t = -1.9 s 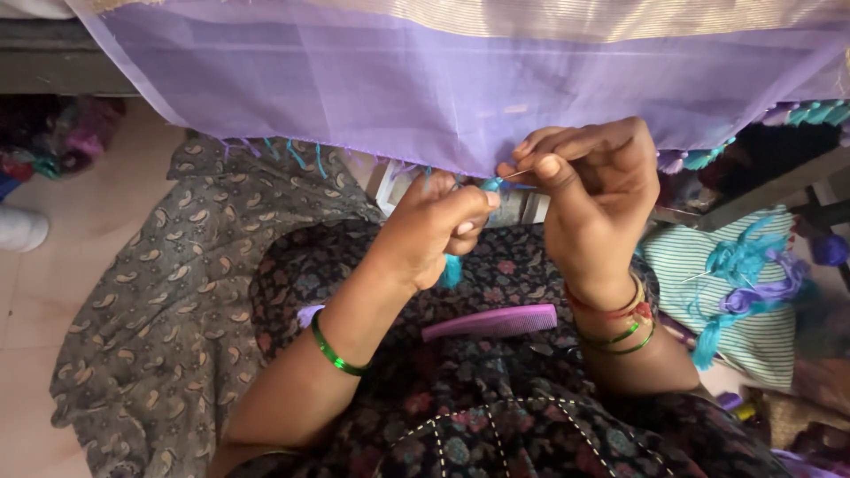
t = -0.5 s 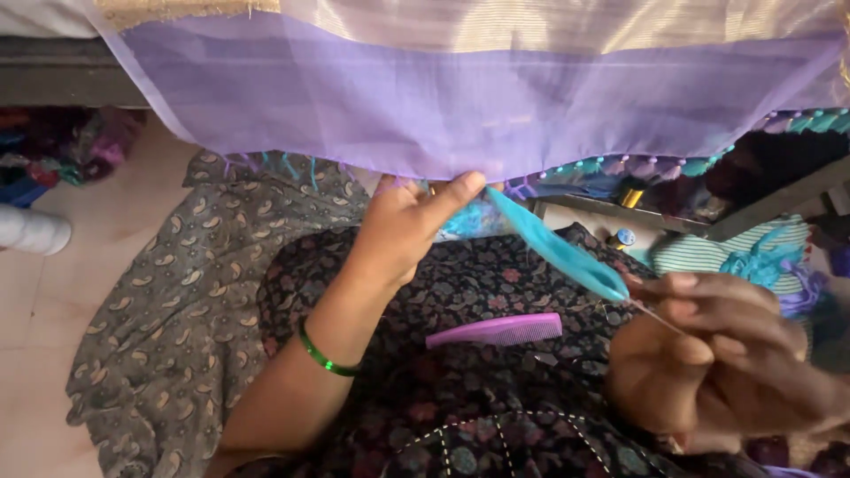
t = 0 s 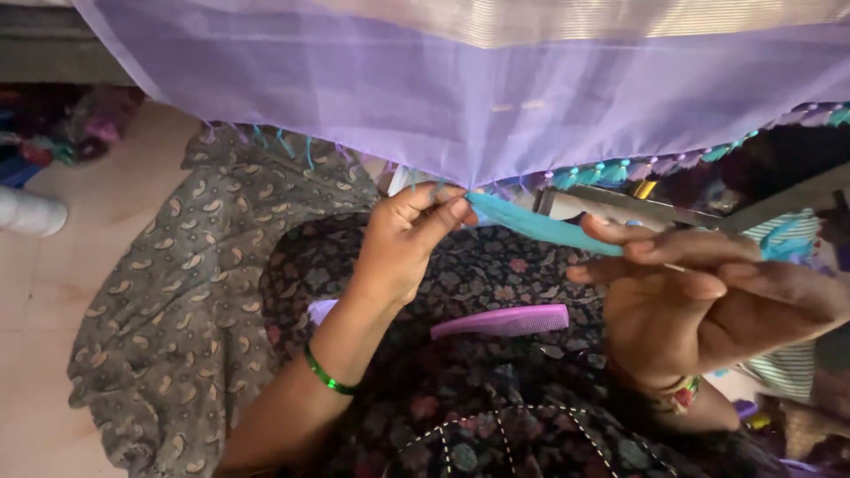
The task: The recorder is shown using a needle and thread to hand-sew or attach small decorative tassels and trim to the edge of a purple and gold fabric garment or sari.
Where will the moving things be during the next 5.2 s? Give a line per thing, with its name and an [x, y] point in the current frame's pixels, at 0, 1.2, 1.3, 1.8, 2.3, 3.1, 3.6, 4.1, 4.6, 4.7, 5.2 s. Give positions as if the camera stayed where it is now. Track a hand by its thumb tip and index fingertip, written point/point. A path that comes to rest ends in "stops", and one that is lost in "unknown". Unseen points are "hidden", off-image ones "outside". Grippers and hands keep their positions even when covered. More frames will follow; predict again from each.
pink plastic comb: [501, 320] [501, 320] [501, 320] [501, 320] [520, 257] [544, 213] [548, 195] [535, 234] [508, 315] [469, 337] [482, 338]
turquoise tassel thread bunch: [542, 226] [466, 206] [475, 200] [462, 202] [452, 206] [455, 203] [451, 218] [451, 207] [455, 220] [456, 215] [467, 222]
left hand: [461, 207]/[470, 201] [447, 205]/[453, 190] [442, 186]/[441, 161] [463, 166]/[473, 166] [466, 168]/[478, 178] [467, 174]/[479, 183] [466, 179]/[468, 190] [462, 177]/[473, 189] [462, 193]/[478, 205] [458, 201]/[470, 207] [459, 233]/[474, 239]
right hand: [706, 296]/[766, 256] [482, 181]/[470, 192] [486, 187]/[472, 203] [493, 289]/[488, 280] [527, 258]/[510, 241] [530, 221]/[513, 198] [527, 214]/[507, 201] [520, 223]/[493, 222] [507, 328]/[479, 318] [485, 355]/[462, 329] [476, 181]/[463, 200]

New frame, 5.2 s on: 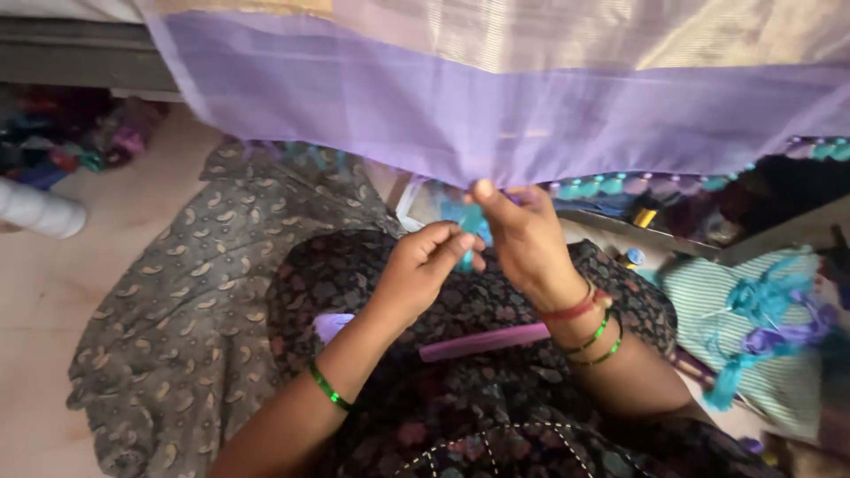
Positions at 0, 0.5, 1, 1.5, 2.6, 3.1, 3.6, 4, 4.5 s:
pink plastic comb: [487, 341] [487, 341] [483, 334] [604, 239] [561, 225] [537, 225] [548, 260] [480, 320] [476, 321]
turquoise tassel thread bunch: [471, 226] [469, 228] [449, 213] [477, 211] [451, 218] [447, 217] [453, 231] [457, 229] [485, 213]
left hand: [464, 235]/[478, 243] [469, 191]/[482, 194] [464, 181]/[473, 186] [470, 194]/[477, 183] [457, 189]/[468, 203] [460, 189]/[465, 188] [467, 191]/[475, 202] [460, 221]/[471, 224] [475, 205]/[461, 183]
right hand: [482, 185]/[468, 204] [480, 231]/[477, 230] [491, 340]/[475, 330] [562, 221]/[570, 214] [508, 251]/[501, 229] [504, 245]/[488, 225] [506, 285]/[506, 270] [490, 278]/[492, 252] [489, 192]/[476, 208]

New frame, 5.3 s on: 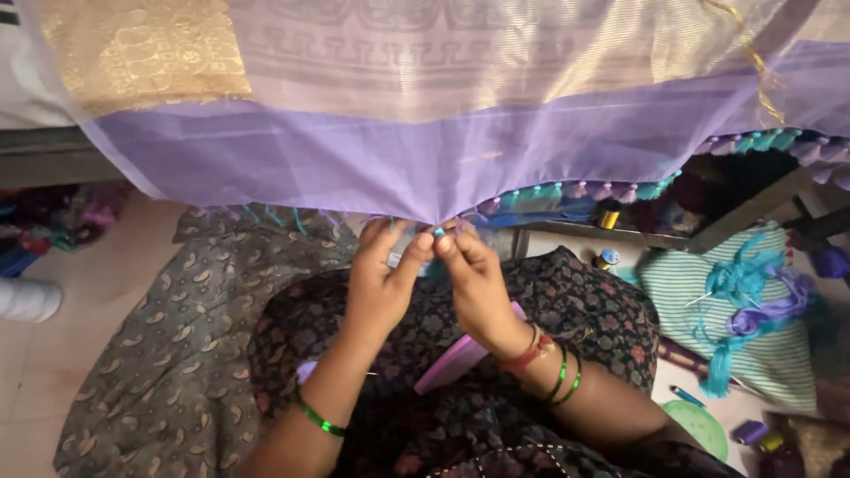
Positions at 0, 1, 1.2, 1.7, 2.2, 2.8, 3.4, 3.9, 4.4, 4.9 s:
turquoise tassel thread bunch: [437, 242] [403, 233] [412, 239] [427, 256] [424, 257] [428, 255] [422, 259] [412, 278] [408, 245] [414, 253]
thin gold thread strand: [757, 60] [678, 28] [706, 47] [575, 163] [479, 247] [420, 281] [436, 291] [433, 242] [400, 226] [426, 239]
left hand: [424, 235]/[410, 214] [411, 233]/[410, 229] [420, 235]/[417, 234] [409, 241]/[419, 241] [411, 238]/[423, 238] [418, 238]/[433, 236] [407, 233]/[420, 233] [421, 259]/[429, 256] [408, 241]/[411, 227] [421, 245]/[422, 240]
right hand: [440, 239]/[427, 242] [723, 19]/[729, 4] [746, 35]/outside [453, 301]/[447, 295] [531, 280]/[528, 283] [436, 323]/[430, 273] [478, 320]/[466, 295] [451, 242]/[441, 234] [392, 223]/[394, 214] [421, 240]/[415, 223]

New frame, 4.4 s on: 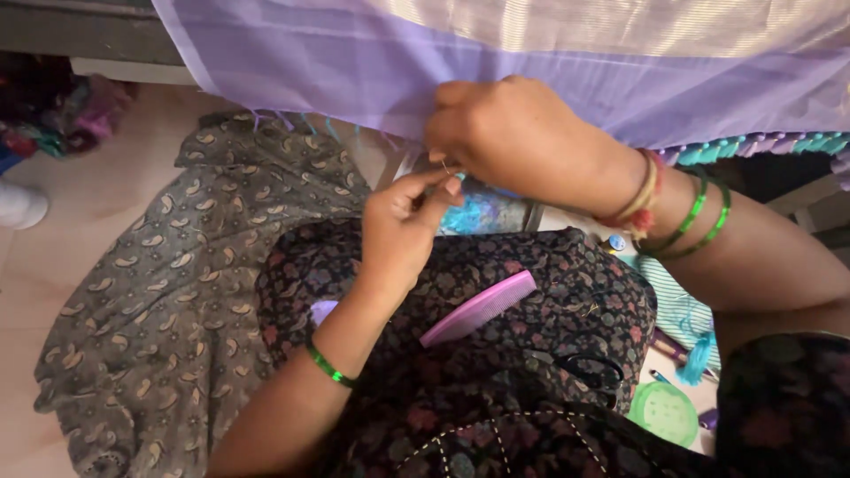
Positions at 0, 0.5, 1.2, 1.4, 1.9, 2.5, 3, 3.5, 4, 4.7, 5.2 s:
turquoise tassel thread bunch: [453, 190] [457, 200] [428, 198] [436, 195] [455, 190] [458, 190] [461, 190] [452, 200] [447, 197] [456, 197] [466, 197]
thin gold thread strand: [448, 167] [474, 186] [474, 183] [474, 183] [474, 181] [472, 182] [470, 184] [465, 186] [477, 185] [465, 184] [457, 184]
left hand: [454, 185]/[458, 171] [467, 192]/[467, 187] [450, 194]/[440, 184] [434, 186]/[432, 182] [450, 197]/[452, 184] [429, 188]/[435, 178] [458, 196]/[457, 185] [462, 205]/[446, 198] [454, 203]/[452, 181] [466, 204]/[451, 196] [447, 193]/[442, 183]
right hand: [446, 160]/[449, 150] [475, 183]/[472, 163] [452, 175]/[439, 162] [438, 160]/[437, 149] [496, 184]/[494, 176] [435, 156]/[438, 147] [476, 182]/[476, 182] [469, 187]/[469, 193] [494, 193]/[495, 183] [473, 185]/[472, 188] [476, 186]/[476, 185]

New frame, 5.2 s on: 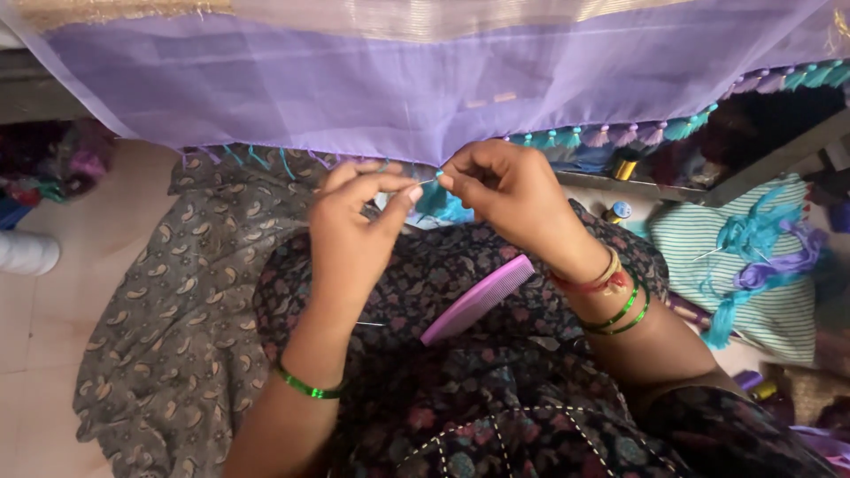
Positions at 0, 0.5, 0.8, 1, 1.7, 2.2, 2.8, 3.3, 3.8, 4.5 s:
turquoise tassel thread bunch: [437, 193] [428, 183] [427, 181] [429, 183] [437, 192] [439, 190] [446, 186] [438, 191] [431, 210] [440, 177]
left hand: [416, 192]/[409, 182] [437, 196]/[431, 193] [439, 191]/[435, 186] [434, 194]/[429, 191] [433, 195]/[427, 194] [438, 211]/[438, 209] [414, 185]/[443, 147] [432, 191]/[424, 181] [418, 191]/[406, 194] [449, 195]/[447, 184]
right hand: [445, 181]/[446, 179] [442, 178]/[451, 171] [457, 186]/[448, 177] [454, 182]/[445, 172] [454, 184]/[449, 173] [453, 165]/[448, 160] [466, 193]/[466, 194] [478, 194]/[453, 181] [488, 190]/[458, 176] [479, 196]/[469, 186]

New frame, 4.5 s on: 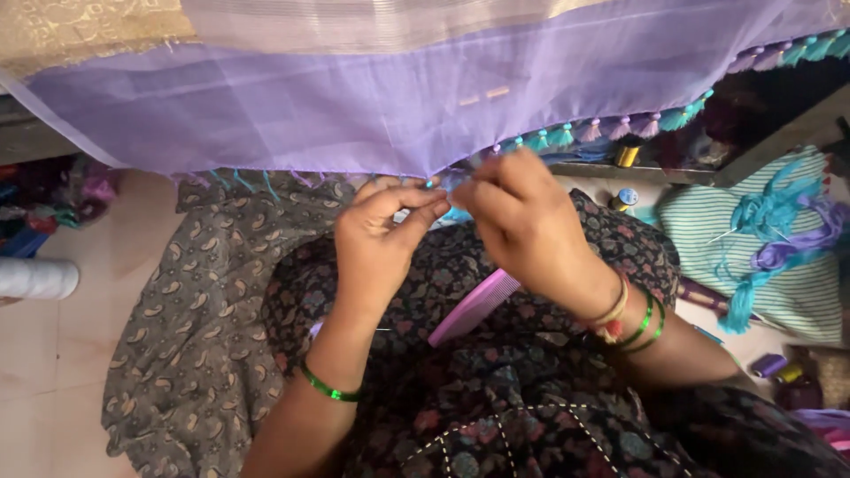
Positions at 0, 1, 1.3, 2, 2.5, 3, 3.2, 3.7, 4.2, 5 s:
turquoise tassel thread bunch: [432, 187] [427, 222] [428, 217] [432, 205] [434, 215] [428, 215] [432, 190] [402, 175] [399, 167] [392, 162]
thin gold thread strand: hidden hidden hidden [442, 199] [440, 203] [426, 202] [428, 202] [397, 180] [393, 161] hidden
black-handled scissors: hidden hidden hidden hidden hidden hidden hidden [573, 369] [591, 337] [513, 251]
left hand: [440, 204]/[438, 194] [418, 208]/[414, 206] [419, 213]/[410, 210] [430, 218]/[420, 213] [426, 212]/[417, 212] [403, 202]/[398, 206] [427, 215]/[425, 209] [400, 197]/[393, 199] [393, 172]/[386, 177] [362, 167]/[367, 174]
right hand: [468, 204]/[457, 196] [433, 201]/[425, 188] [437, 211]/[422, 193] [467, 190]/[467, 177] [461, 206]/[464, 205] [461, 210]/[454, 208] [454, 235]/[441, 225] [610, 393]/[587, 365] [610, 395]/[603, 364] [537, 309]/[545, 299]

